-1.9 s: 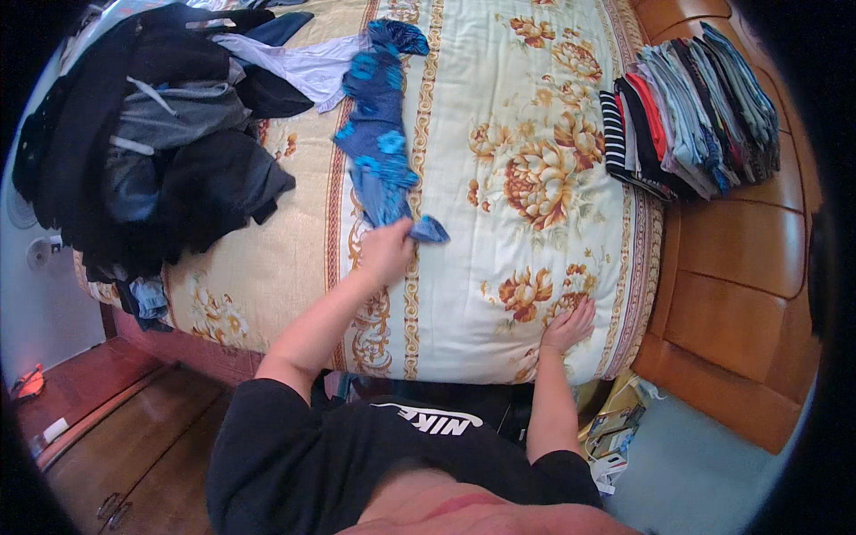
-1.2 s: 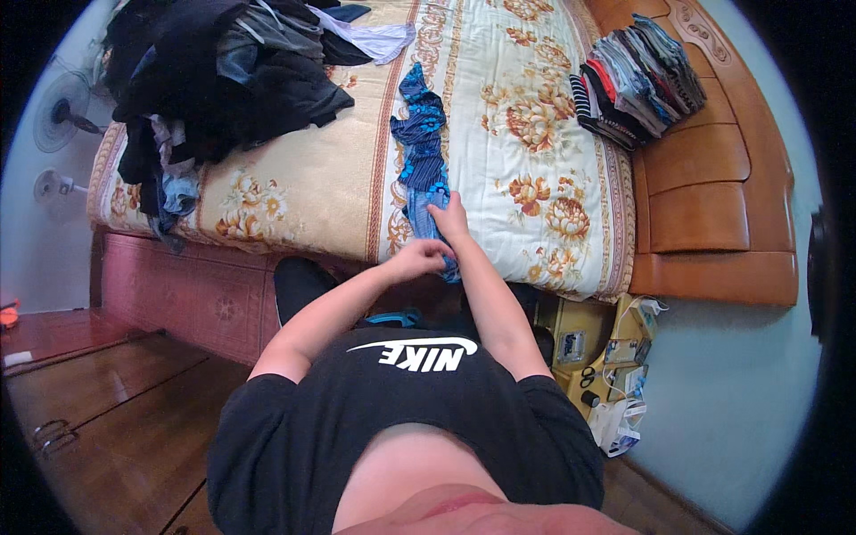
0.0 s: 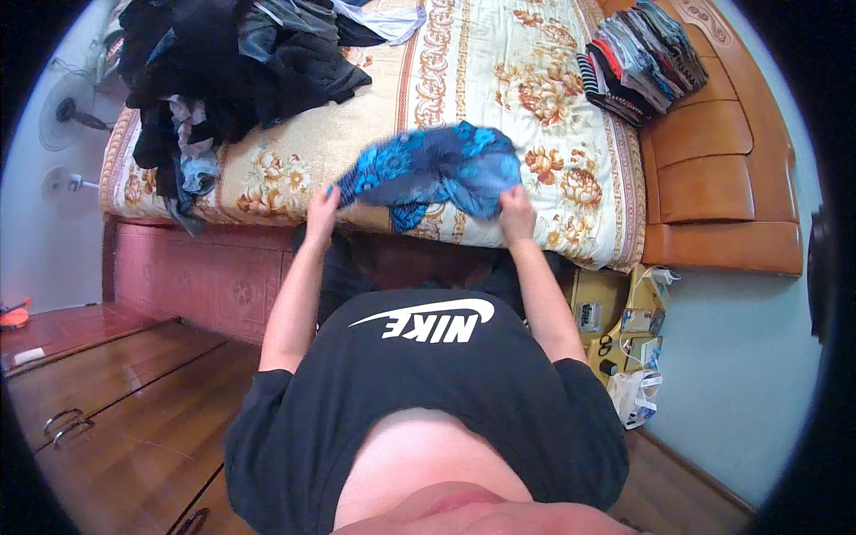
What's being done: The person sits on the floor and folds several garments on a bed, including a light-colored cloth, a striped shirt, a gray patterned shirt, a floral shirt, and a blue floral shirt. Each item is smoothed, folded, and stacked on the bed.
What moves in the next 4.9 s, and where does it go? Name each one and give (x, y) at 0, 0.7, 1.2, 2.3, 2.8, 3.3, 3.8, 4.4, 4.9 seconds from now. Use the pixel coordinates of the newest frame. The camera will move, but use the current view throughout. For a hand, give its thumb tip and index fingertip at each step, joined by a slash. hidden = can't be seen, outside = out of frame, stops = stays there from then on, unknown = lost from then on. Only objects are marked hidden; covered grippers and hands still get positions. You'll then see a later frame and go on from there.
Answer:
blue floral shirt: (431, 167) (448, 124) (422, 162) (425, 180) (420, 185) (428, 183) (427, 184) (421, 191) (416, 191)
left hand: (337, 186)/(343, 196) (379, 98)/(381, 92) (346, 218)/(350, 209) (341, 170)/(346, 159) (371, 176)/(374, 161) (377, 214)/(376, 207) (366, 202)/(369, 192) (357, 207)/(358, 201) (341, 213)/(342, 202)
right hand: (508, 201)/(505, 203) (534, 104)/(533, 97) (505, 225)/(503, 219) (540, 161)/(531, 163) (459, 169)/(459, 164) (492, 204)/(504, 203) (506, 218)/(502, 208) (454, 208)/(460, 199) (470, 201)/(473, 200)

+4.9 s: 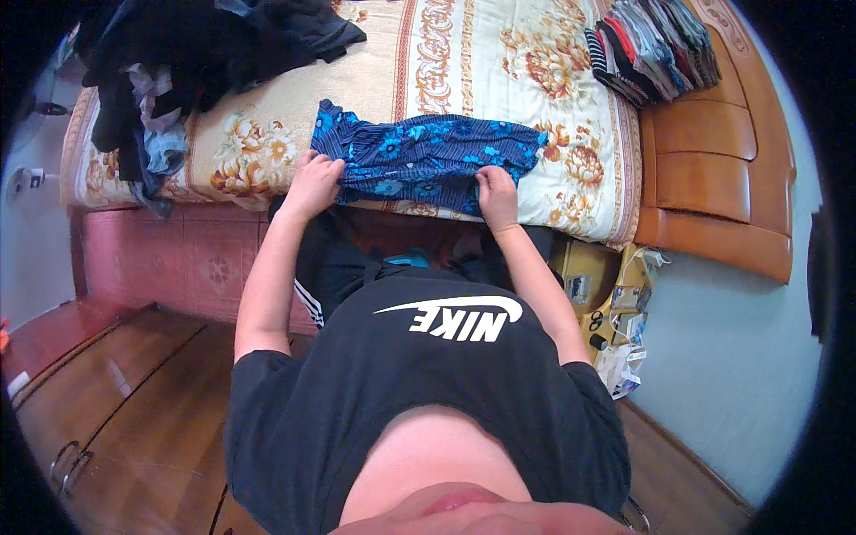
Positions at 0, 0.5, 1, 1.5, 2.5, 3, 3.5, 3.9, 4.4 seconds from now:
blue floral shirt: (421, 163) (426, 162) (432, 161) (457, 158) (460, 109) outside (468, 26) (460, 62) (457, 76)
left hand: (334, 186)/(336, 174) (344, 171)/(349, 161) (352, 131)/(362, 126) (358, 135)/(354, 131) (373, 23)/(365, 21) unknown
right hand: (479, 176)/(483, 176) (507, 172)/(515, 168) (552, 137)/(553, 139) (587, 138)/(590, 139) (594, 78)/(591, 81) outside (557, 124)/(556, 119) (530, 178)/(531, 174) (527, 198)/(531, 181)

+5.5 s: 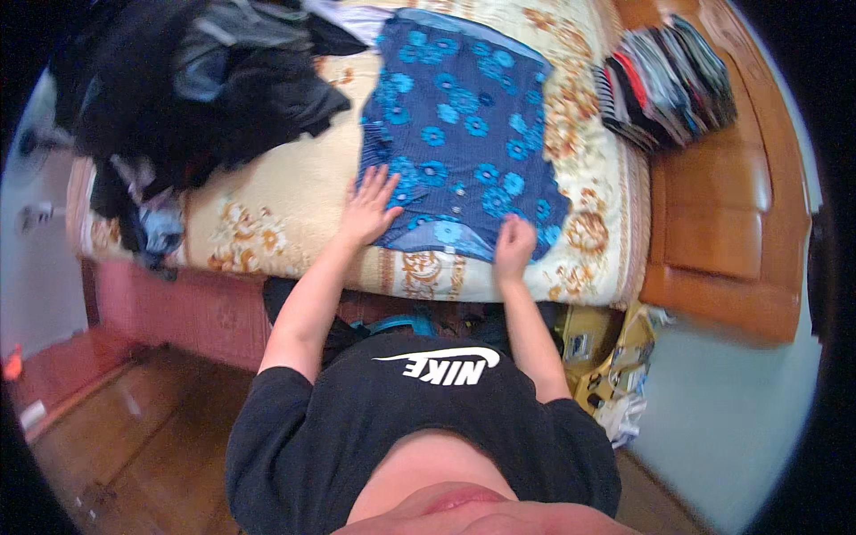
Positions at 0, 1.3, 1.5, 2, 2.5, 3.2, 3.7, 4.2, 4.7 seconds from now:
blue floral shirt: (461, 136) (460, 140) (460, 140) (460, 141) (460, 139) (456, 154) (439, 180) (431, 155) (430, 153)
left hand: (399, 209)/(395, 175) (391, 207)/(391, 175) (392, 208)/(391, 176) (394, 209)/(393, 176) (349, 216)/(379, 193) (349, 218)/(368, 212) (333, 247)/(356, 244) (342, 158)/(344, 165) (332, 157)/(326, 160)
right hand: (506, 225)/(506, 221) (551, 185)/(555, 185) (541, 166)/(543, 167) (542, 205)/(539, 187) (528, 241)/(518, 217) (532, 257)/(508, 233) (518, 275)/(504, 268) (508, 177)/(516, 190) (518, 174)/(526, 171)

